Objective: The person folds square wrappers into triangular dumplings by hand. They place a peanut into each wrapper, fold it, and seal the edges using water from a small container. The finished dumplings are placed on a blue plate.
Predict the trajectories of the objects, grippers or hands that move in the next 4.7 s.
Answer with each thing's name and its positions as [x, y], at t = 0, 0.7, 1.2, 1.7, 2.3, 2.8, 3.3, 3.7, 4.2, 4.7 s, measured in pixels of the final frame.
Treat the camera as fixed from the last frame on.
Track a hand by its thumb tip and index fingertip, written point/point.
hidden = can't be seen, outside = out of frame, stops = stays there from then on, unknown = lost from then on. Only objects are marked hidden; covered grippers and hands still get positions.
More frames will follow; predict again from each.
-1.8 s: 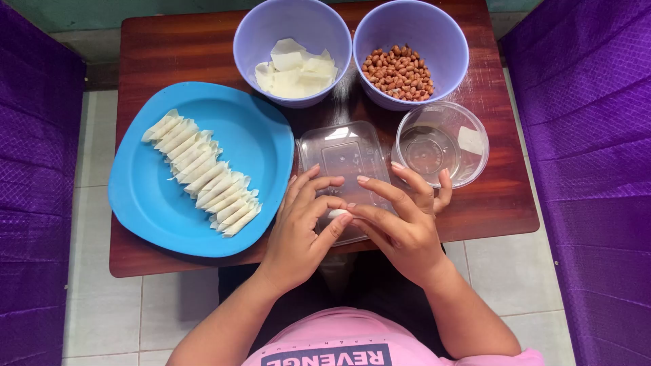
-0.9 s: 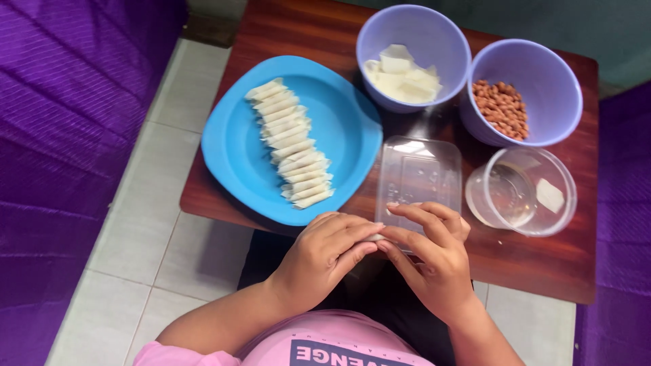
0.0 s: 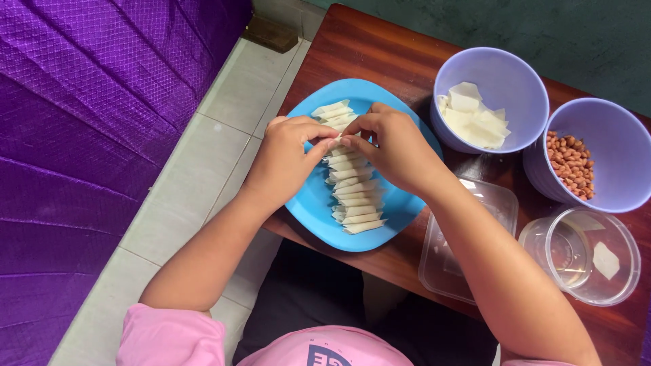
square white dumpling wrapper: hidden hidden hidden [488, 118] [509, 105] [531, 158] [472, 276] [481, 269] [465, 272] [485, 305]
left hand: [334, 140]/[341, 135] [333, 146]/[337, 143] [453, 130]/[446, 117] [468, 115]/[466, 121] [510, 89]/[504, 97] [521, 170]/[540, 136] [466, 280]/[483, 249] [458, 279]/[474, 251] [435, 284]/[452, 255] [486, 310]/[492, 306]
right hand: [348, 139]/[346, 137] [358, 144]/[352, 137] [500, 134]/[505, 127] [516, 131]/[505, 143] [520, 96]/[508, 106] [547, 160]/[538, 151] [482, 279]/[483, 265] [501, 276]/[505, 261] [463, 294]/[473, 276] [490, 308]/[478, 310]

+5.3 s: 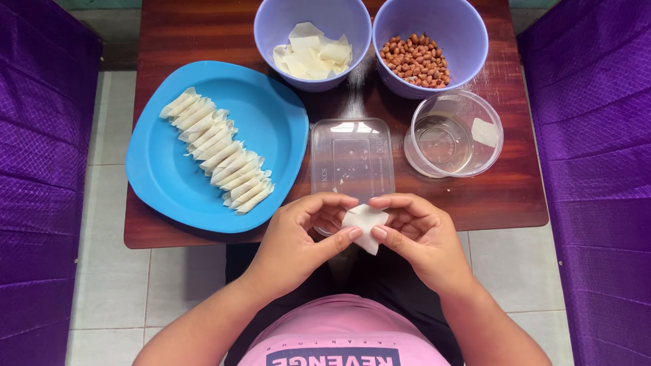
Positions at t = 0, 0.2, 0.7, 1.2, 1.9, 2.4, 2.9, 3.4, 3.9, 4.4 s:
square white dumpling wrapper: [364, 226] [363, 229] [358, 234] [362, 232] [363, 191] [355, 189] [352, 185] [355, 195] stops
left hand: [360, 233]/[358, 204] [359, 232]/[357, 201] [354, 209]/[361, 197] [352, 216]/[361, 203] [356, 192]/[362, 186] [357, 212]/[354, 204] [345, 204]/[348, 183] [376, 141]/[378, 134] [408, 55]/[407, 61] [402, 54]/[403, 62]
right hand: [375, 230]/[374, 201] [375, 233]/[371, 203] [369, 240]/[368, 198] [367, 239]/[367, 194] [372, 196]/[362, 187] [386, 201]/[358, 175] [354, 201]/[354, 185] [449, 140]/[438, 126] [435, 61]/[430, 58] [423, 75]/[421, 69]

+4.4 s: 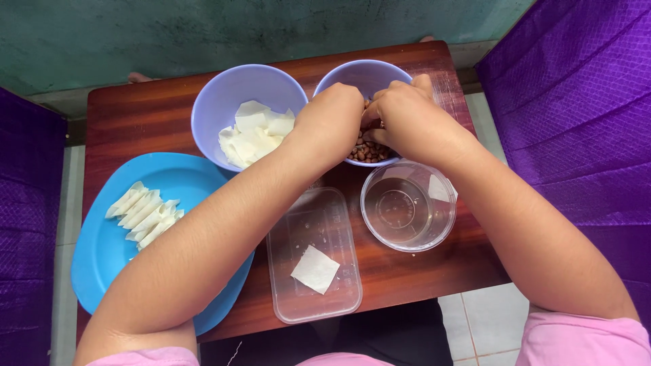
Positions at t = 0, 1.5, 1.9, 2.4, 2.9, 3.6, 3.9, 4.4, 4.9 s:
left hand: [348, 121]/[351, 128] [311, 286]/[306, 261] [306, 284]/[307, 259] [313, 294]/[312, 272] [307, 290]/[310, 269] [305, 289]/[308, 277] [305, 292]/[306, 288] [310, 293]/[305, 294] [308, 301]/[308, 301]
right hand: [374, 136]/[371, 130] [321, 293]/[315, 289] [316, 288]/[310, 283] [315, 290]/[309, 285] [313, 299]/[307, 288] [314, 295]/[308, 288] [314, 293]/[308, 288] stops

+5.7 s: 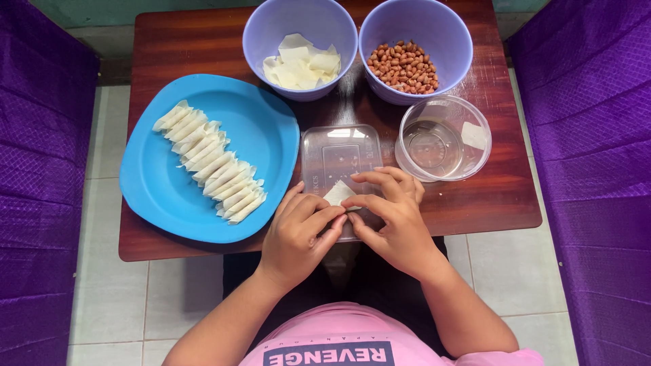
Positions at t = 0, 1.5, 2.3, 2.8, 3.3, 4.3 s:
left hand: [343, 215]/[341, 213] [342, 212]/[335, 205] [342, 214]/[337, 206] [343, 214]/[336, 205] [339, 209]/[335, 202] [339, 209]/[335, 192]

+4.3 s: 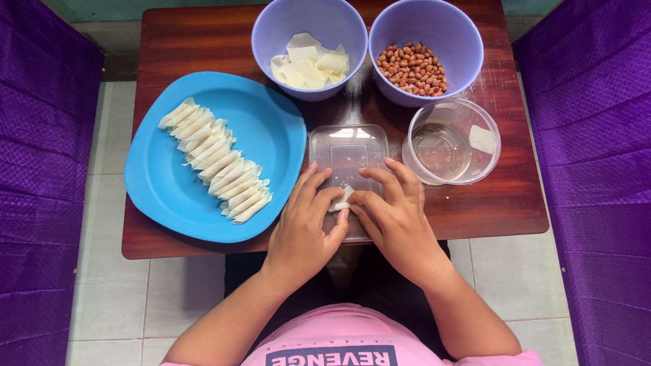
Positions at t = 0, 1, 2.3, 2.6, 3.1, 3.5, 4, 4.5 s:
left hand: [344, 210]/[341, 193] [345, 209]/[340, 197] [340, 205]/[340, 199] [342, 207]/[341, 193] [344, 208]/[349, 203] stops
right hand: [354, 207]/[353, 203] [352, 205]/[351, 202] [351, 205]/[352, 195] [350, 205]/[354, 200] [360, 211]/[357, 200] [418, 182]/[436, 180] [418, 175]/[441, 179] [371, 205]/[363, 199]

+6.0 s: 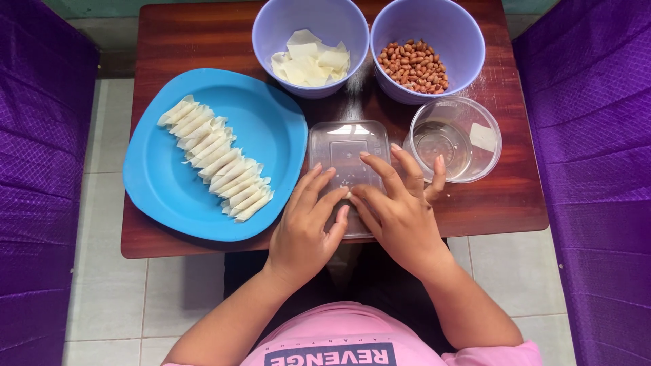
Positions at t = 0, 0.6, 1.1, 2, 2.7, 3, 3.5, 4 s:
square white dumpling wrapper: [347, 195] [345, 194] [347, 201] [340, 207] [347, 211] [325, 218] [204, 204] [161, 140]
left hand: [345, 204]/[346, 189] [346, 202]/[346, 187] [351, 205]/[348, 193] [353, 212]/[348, 200] [355, 219]/[352, 194] [325, 229]/[326, 220] [202, 208]/[198, 199] [158, 143]/[158, 139]
right hand: [355, 196]/[358, 195] [353, 195]/[356, 192] [358, 202]/[359, 200] [354, 207]/[347, 199] [364, 212]/[356, 202] [335, 221]/[324, 214] [212, 208]/[205, 197] [170, 133]/[164, 135]

